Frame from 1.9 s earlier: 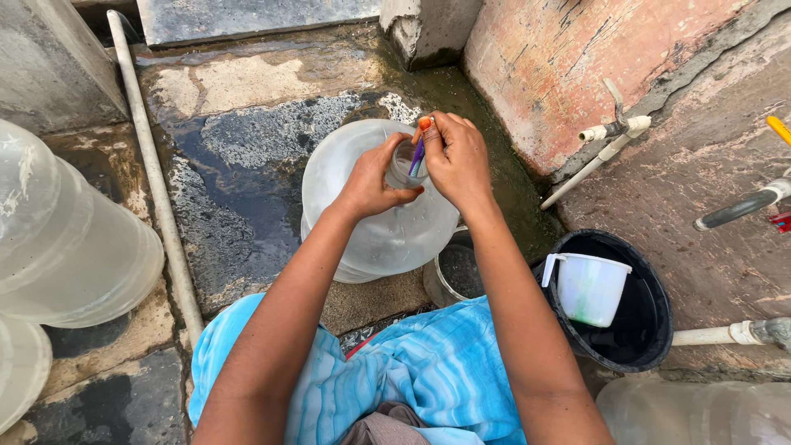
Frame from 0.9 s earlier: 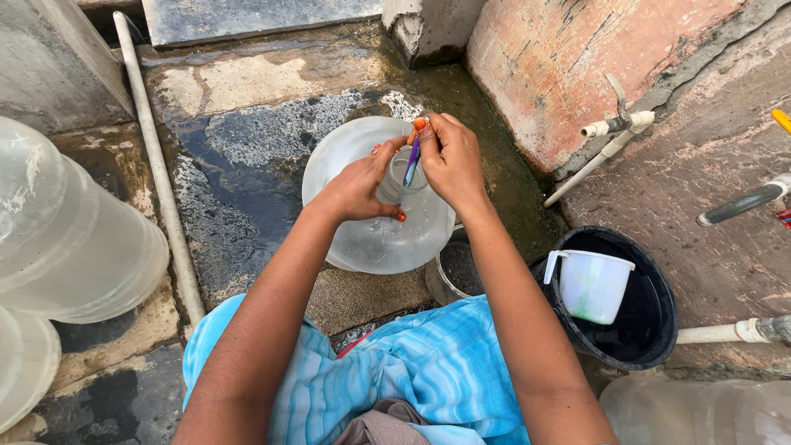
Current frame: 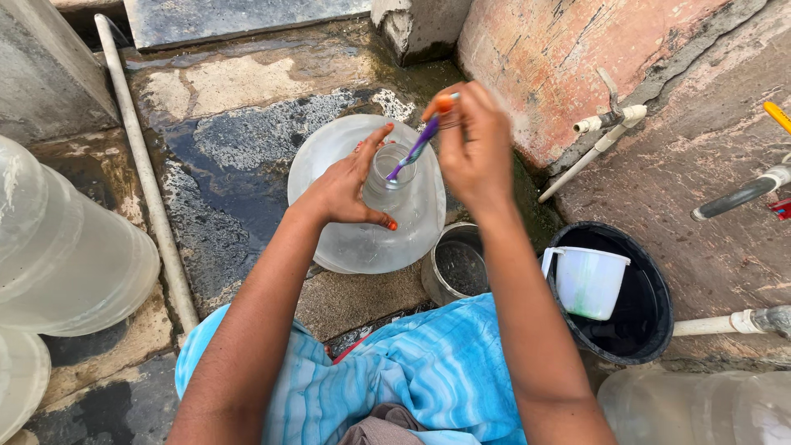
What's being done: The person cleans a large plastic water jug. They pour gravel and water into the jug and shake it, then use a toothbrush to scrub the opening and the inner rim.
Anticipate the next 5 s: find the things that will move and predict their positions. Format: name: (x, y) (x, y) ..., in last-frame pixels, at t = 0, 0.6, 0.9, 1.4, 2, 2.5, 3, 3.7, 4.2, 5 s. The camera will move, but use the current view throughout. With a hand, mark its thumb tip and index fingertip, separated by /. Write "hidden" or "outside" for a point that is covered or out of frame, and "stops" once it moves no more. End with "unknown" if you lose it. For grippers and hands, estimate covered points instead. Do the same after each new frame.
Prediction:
purple toothbrush: (418, 146) (424, 141) (434, 138) (418, 137) (434, 131) (438, 135) (436, 138) (390, 177) (423, 148) (384, 181)
left hand: (393, 226)/(390, 130) (401, 213)/(380, 141) (403, 204)/(381, 143) (397, 188)/(380, 142) (394, 182)/(381, 141) (395, 188)/(384, 145) (400, 195)/(385, 147) (387, 212)/(384, 157) (367, 204)/(385, 156) (360, 200)/(385, 158)
right hand: (446, 104)/(433, 121) (454, 93)/(440, 117) (462, 91)/(449, 102) (435, 112)/(424, 118) (445, 105)/(437, 111) (456, 100)/(440, 121) (451, 101)/(438, 125) (398, 138)/(397, 149) (454, 113)/(439, 127) (396, 142)/(390, 149)

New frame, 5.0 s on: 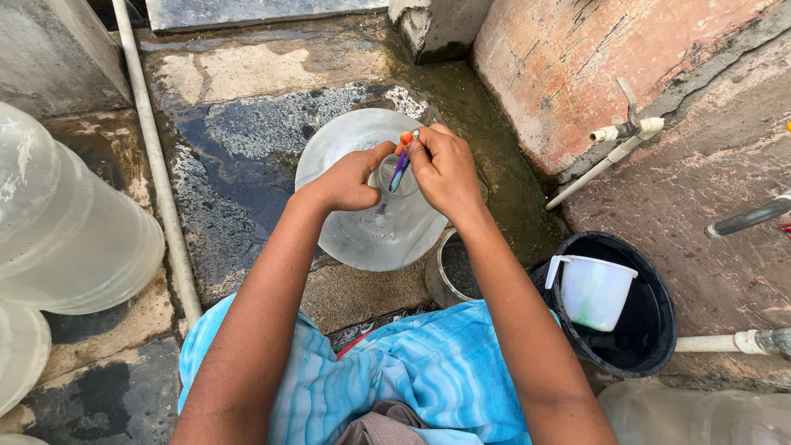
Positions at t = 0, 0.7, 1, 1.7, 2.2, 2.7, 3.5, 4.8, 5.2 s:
purple toothbrush: (398, 177) (406, 168) (399, 157) (399, 174) (402, 166) (399, 166) (425, 153) (398, 166) (405, 156)
left hand: (371, 195)/(398, 154) (377, 211)/(397, 152) (370, 206)/(390, 146) (378, 209)/(398, 147) (379, 210)/(402, 151) (384, 211)/(394, 149) (383, 206)/(393, 150) (406, 199)/(390, 136) (391, 205)/(399, 145)
right hand: (411, 138)/(405, 145) (418, 126)/(415, 140) (430, 125)/(418, 138) (406, 137)/(404, 144) (418, 126)/(411, 133) (419, 130)/(410, 135) (439, 126)/(431, 141) (407, 132)/(402, 138) (426, 126)/(417, 135)

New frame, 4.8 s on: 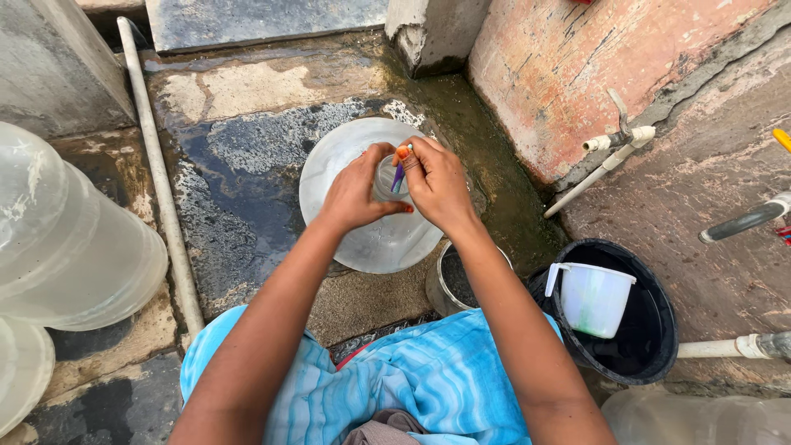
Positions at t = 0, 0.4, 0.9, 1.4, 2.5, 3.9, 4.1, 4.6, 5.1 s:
purple toothbrush: (398, 180) (405, 171) (431, 159) (444, 155) (437, 157) (419, 162) (401, 168) stops
left hand: (406, 213)/(391, 153) (391, 218)/(398, 160) (385, 224)/(394, 163) (362, 210)/(387, 158) (355, 206)/(383, 157) (359, 205)/(380, 152) (369, 207)/(384, 157) (393, 211)/(386, 159) (403, 215)/(395, 157)
right hand: (406, 148)/(402, 154) (424, 142)/(416, 151) (458, 125)/(443, 140) (486, 118)/(465, 130) (482, 117)/(461, 132) (451, 131)/(436, 142) (426, 137)/(415, 142) (426, 133)/(415, 144) (421, 137)/(413, 149)

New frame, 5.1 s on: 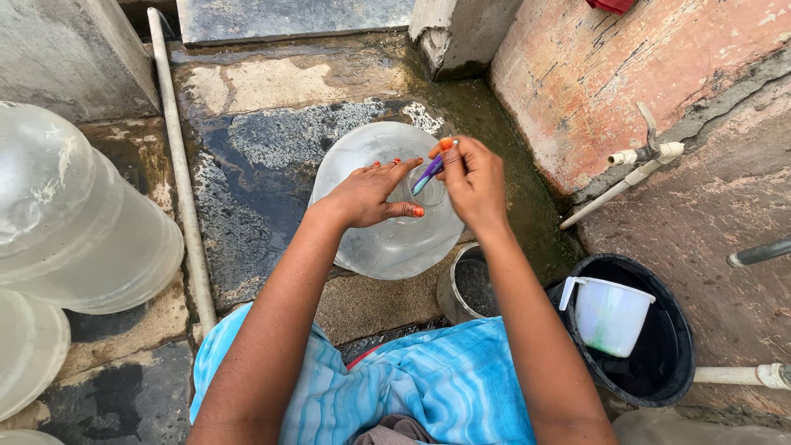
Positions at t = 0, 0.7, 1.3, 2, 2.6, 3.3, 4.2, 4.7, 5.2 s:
purple toothbrush: (425, 177) (456, 170) (466, 170) (435, 182) (423, 182) (420, 184) (464, 161) (469, 160) (457, 162)
right hand: (447, 142)/(438, 153) (484, 133)/(469, 151) (492, 139)/(478, 158) (449, 150)/(444, 160) (437, 157)/(428, 164) (441, 151)/(432, 161) (505, 129)/(485, 142) (514, 125)/(493, 139) (492, 132)/(476, 147)

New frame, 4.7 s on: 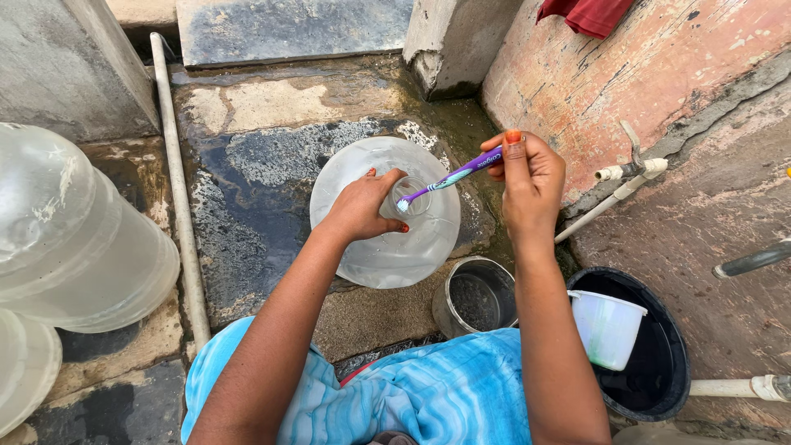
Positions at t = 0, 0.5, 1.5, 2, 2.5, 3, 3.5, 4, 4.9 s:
purple toothbrush: (457, 174) (446, 176) (416, 188) (411, 185) (422, 208) (418, 202) (452, 182) (451, 180) (426, 193)
left hand: (404, 233)/(405, 180) (408, 236)/(404, 181) (416, 224)/(411, 167) (402, 234)/(409, 179) (400, 241)/(412, 188) (404, 237)/(410, 185) (420, 233)/(409, 182) stops
right hand: (499, 141)/(480, 155) (478, 148)/(463, 162) (428, 162)/(420, 173) (429, 173)/(422, 173) (425, 193)/(424, 191) (435, 172)/(428, 181) (484, 159)/(469, 165) (482, 158)/(466, 165) (447, 163)/(438, 172)

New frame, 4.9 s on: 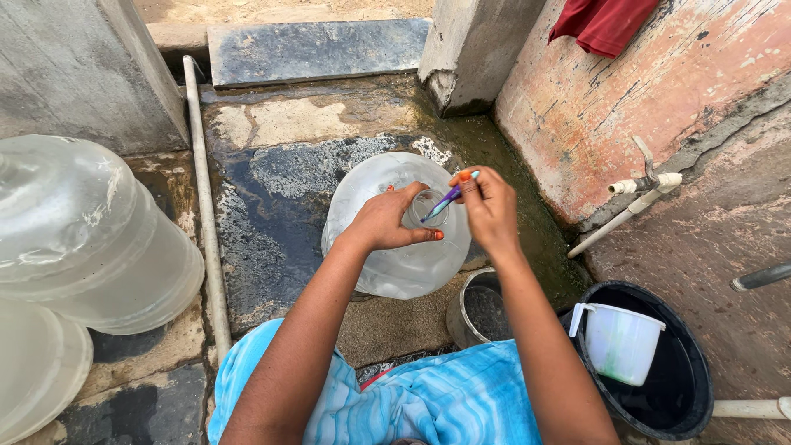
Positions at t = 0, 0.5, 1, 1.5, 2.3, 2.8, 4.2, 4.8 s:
purple toothbrush: (442, 204) (435, 204) (427, 209) (426, 209) (472, 192) (473, 193) (433, 201) (448, 198)
right hand: (463, 175)/(455, 184) (457, 177)/(447, 184) (445, 181)/(438, 187) (439, 186)/(435, 186) (500, 166)/(487, 178) (501, 163)/(489, 177) (450, 177)/(444, 182) (470, 172)/(462, 179)

